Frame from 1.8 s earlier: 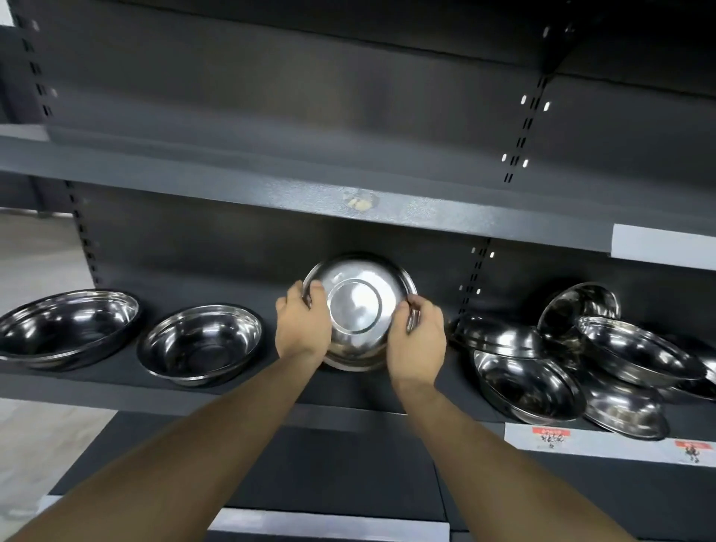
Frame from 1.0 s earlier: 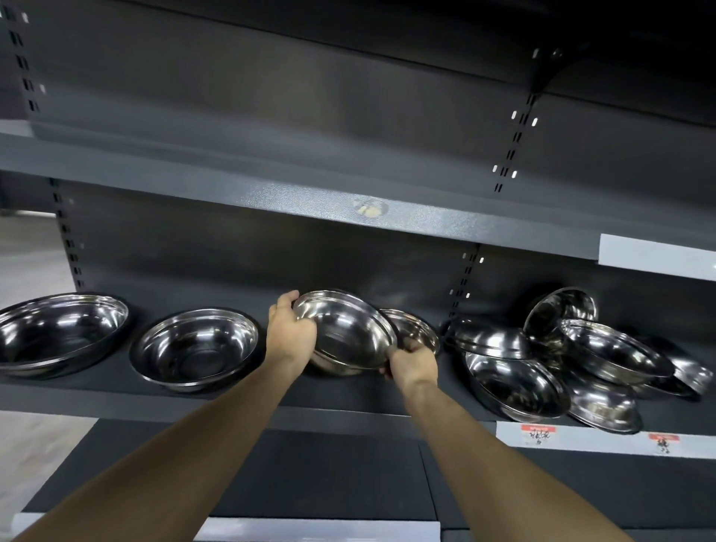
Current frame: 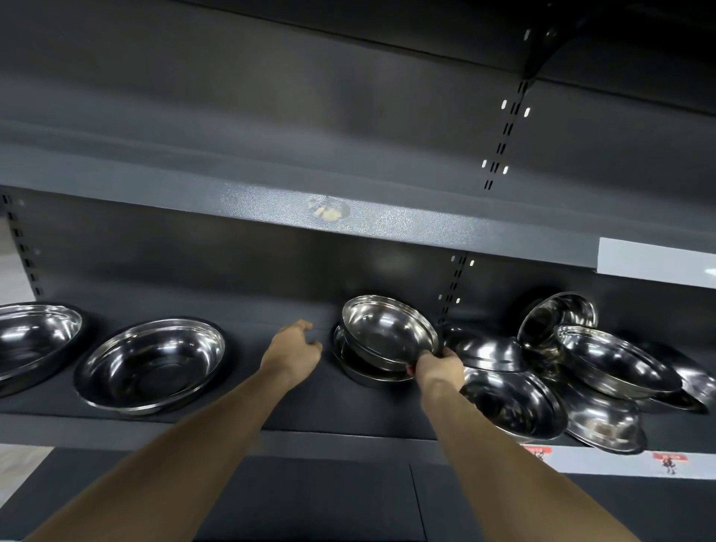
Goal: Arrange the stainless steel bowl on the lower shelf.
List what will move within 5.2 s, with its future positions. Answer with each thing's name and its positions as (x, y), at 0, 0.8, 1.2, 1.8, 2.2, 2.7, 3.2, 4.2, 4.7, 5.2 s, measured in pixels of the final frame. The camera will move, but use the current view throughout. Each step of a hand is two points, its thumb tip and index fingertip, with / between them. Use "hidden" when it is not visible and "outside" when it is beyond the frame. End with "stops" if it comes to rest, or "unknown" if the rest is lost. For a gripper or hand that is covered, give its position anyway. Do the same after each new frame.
stainless steel bowl: (388, 332) (379, 350) (365, 356) (356, 370) (349, 370) stops
stainless steel bowl: (365, 367) (365, 367) (362, 381) hidden hidden hidden hidden hidden hidden hidden
steel bowl with green sticker: (483, 349) (483, 349) (483, 349) (483, 349) (483, 349) (483, 349) (478, 347) (477, 329) (476, 316) (496, 351)
left hand: (315, 342)/(308, 324) (315, 344)/(313, 331) (309, 345)/(308, 331) (335, 345)/(337, 330) (403, 353)/(404, 339) (455, 368)/(451, 350) (456, 342)/(443, 331) (464, 315)/(435, 301) (433, 293)/(412, 297) (467, 335)/(438, 311)
right hand: (424, 354)/(431, 347) (417, 376)/(411, 373) (405, 376)/(404, 369) (407, 368)/(416, 372) (484, 372)/(484, 373) (524, 381)/(525, 378) (504, 351)/(522, 350) (491, 336)/(518, 328) (521, 370)/(530, 331) (552, 367)/(543, 371)

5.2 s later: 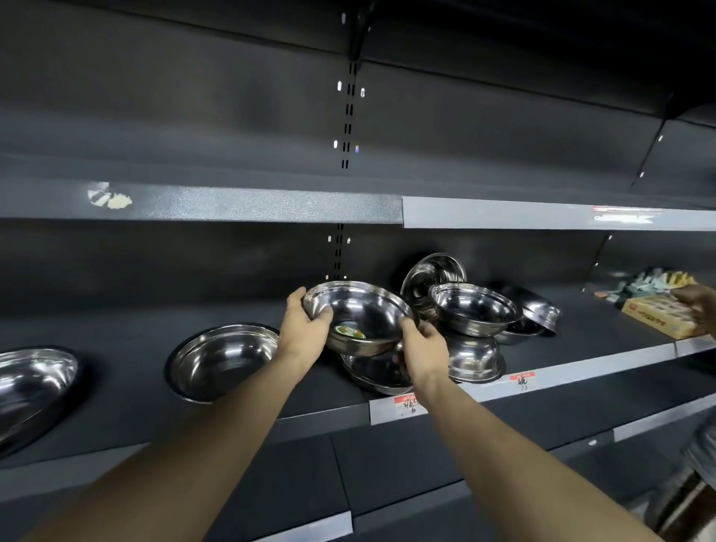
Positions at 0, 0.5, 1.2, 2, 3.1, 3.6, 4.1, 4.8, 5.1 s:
steel bowl with green sticker: (359, 316) (366, 311) (231, 351) (233, 365) stops
stainless steel bowl: (378, 371) (378, 371) (378, 371) (378, 371) (385, 350) (371, 345) (369, 352) stops
stainless steel bowl: (474, 307) (474, 307) (474, 307) (474, 307) (474, 307) (474, 307) (474, 307) (474, 306) (460, 297)
left hand: (329, 307)/(305, 290) (277, 303)/(265, 296) (129, 324)/(123, 319) (215, 333)/(219, 323) (348, 337)/(335, 327) (345, 327)/(334, 315) (415, 329)/(405, 319) (446, 330)/(427, 318) (422, 307)/(399, 305)
right hand: (404, 320)/(400, 325) (405, 328)/(406, 323) (277, 356)/(270, 355) (313, 364)/(323, 367) (418, 359)/(412, 369) (398, 351)/(396, 358) (492, 352)/(484, 345) (502, 319)/(503, 316) (500, 316)/(496, 309)

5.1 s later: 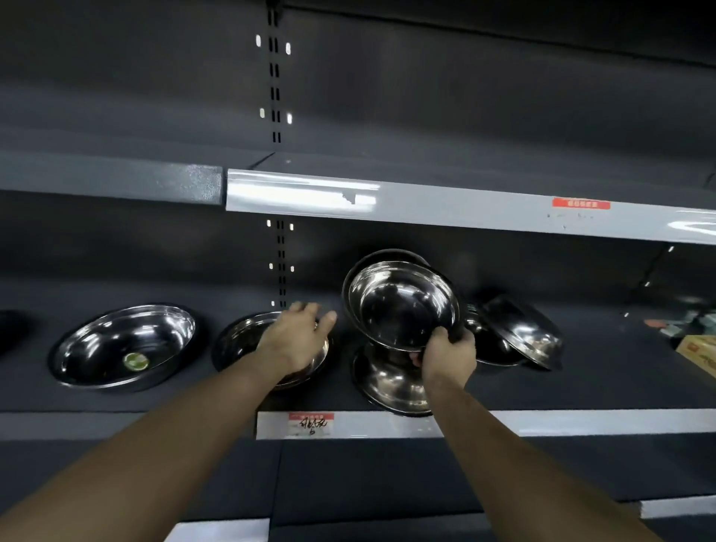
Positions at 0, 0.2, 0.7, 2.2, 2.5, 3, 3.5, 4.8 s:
stainless steel bowl: (402, 305) (347, 308) (287, 337) (266, 349) stops
stainless steel bowl: (384, 258) (384, 258) (384, 258) (389, 291) (389, 291) (384, 293) (375, 267) (286, 350)
left hand: (331, 312)/(318, 307) (287, 297)/(276, 294) (237, 310)/(224, 315) (349, 316)/(333, 310) (359, 317)/(343, 307) (361, 324)/(343, 313) (334, 326)/(314, 299) (220, 346)/(205, 323)
right hand: (441, 336)/(443, 327) (390, 330)/(387, 323) (324, 342)/(320, 340) (408, 314)/(420, 299) (416, 297)/(437, 282) (433, 289)/(433, 296) (431, 274)/(429, 276) (334, 354)/(323, 368)

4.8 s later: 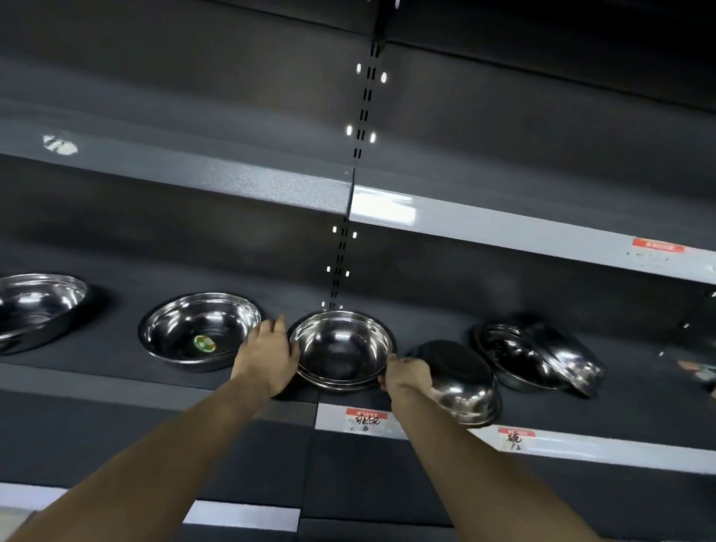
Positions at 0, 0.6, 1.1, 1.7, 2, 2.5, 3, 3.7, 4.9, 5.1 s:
stainless steel bowl: (454, 383) (454, 383) (458, 382) (451, 377) (458, 344) (474, 340) (456, 365) (459, 374) (454, 368) (454, 368)
left hand: (295, 338)/(280, 315) (403, 355)/(396, 326) (445, 381)/(425, 361) (444, 360)/(422, 355) (447, 326)/(422, 315) (434, 309)/(414, 303) (436, 346)/(421, 345) (439, 356)/(425, 348) (524, 357)/(507, 328) (530, 363)/(513, 333)
right hand: (391, 357)/(381, 369) (478, 376)/(472, 380) (494, 373)/(492, 386) (477, 362)/(485, 373) (497, 330)/(490, 348) (544, 332)/(528, 333) (505, 372)/(508, 367) (505, 376)/(507, 376) (586, 391)/(583, 383) (587, 386)/(584, 385)

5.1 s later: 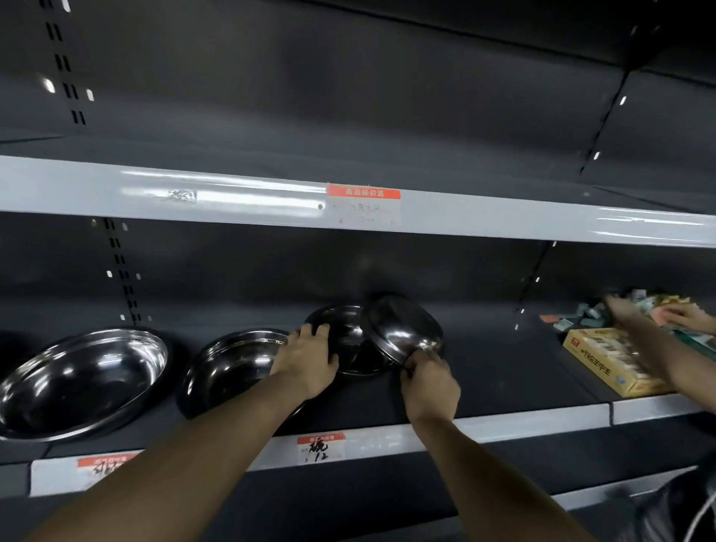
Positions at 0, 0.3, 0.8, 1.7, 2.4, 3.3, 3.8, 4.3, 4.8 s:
stainless steel bowl: (404, 331) (422, 322) (436, 283) (228, 381) (182, 400) (174, 415) stops
small stainless steel bowl: (347, 340) (347, 340) (347, 340) (347, 340) (347, 340) (353, 340) (374, 329) (284, 319) (259, 366)
left hand: (337, 352)/(326, 320) (351, 354)/(340, 323) (310, 337)/(301, 314) (179, 369)/(167, 354) (195, 394)/(190, 363) (210, 386)/(207, 352) (212, 386)/(206, 353) (179, 369)/(162, 331) (156, 397)/(156, 350)
right hand: (410, 366)/(409, 365) (432, 350)/(436, 345) (460, 318)/(461, 325) (315, 366)/(308, 363) (308, 386)/(308, 379) (357, 366)/(370, 374) (381, 359)/(393, 357) (319, 352)/(317, 350) (303, 388)/(297, 387)

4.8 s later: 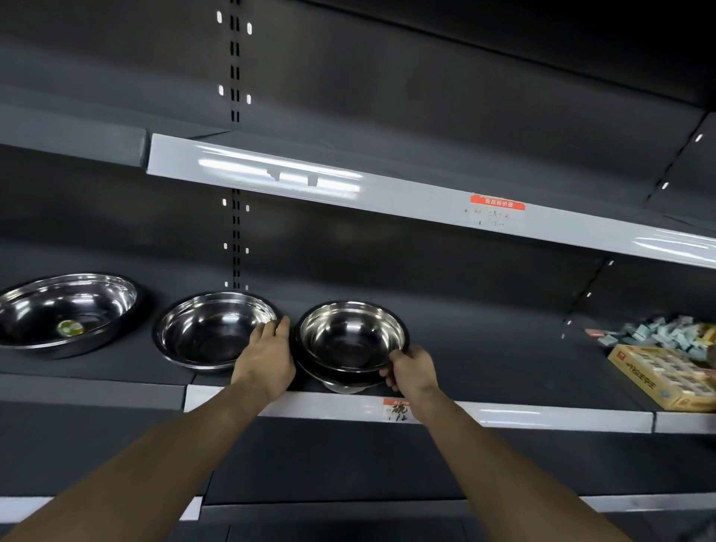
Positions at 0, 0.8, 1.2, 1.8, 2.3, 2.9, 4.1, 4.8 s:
left hand: (284, 348)/(281, 311) (293, 353)/(296, 318) (257, 355)/(253, 318) outside outside outside outside outside
right hand: (396, 357)/(388, 357) (404, 343)/(406, 338) (317, 321)/(317, 316) (66, 352)/(82, 323) outside outside outside outside

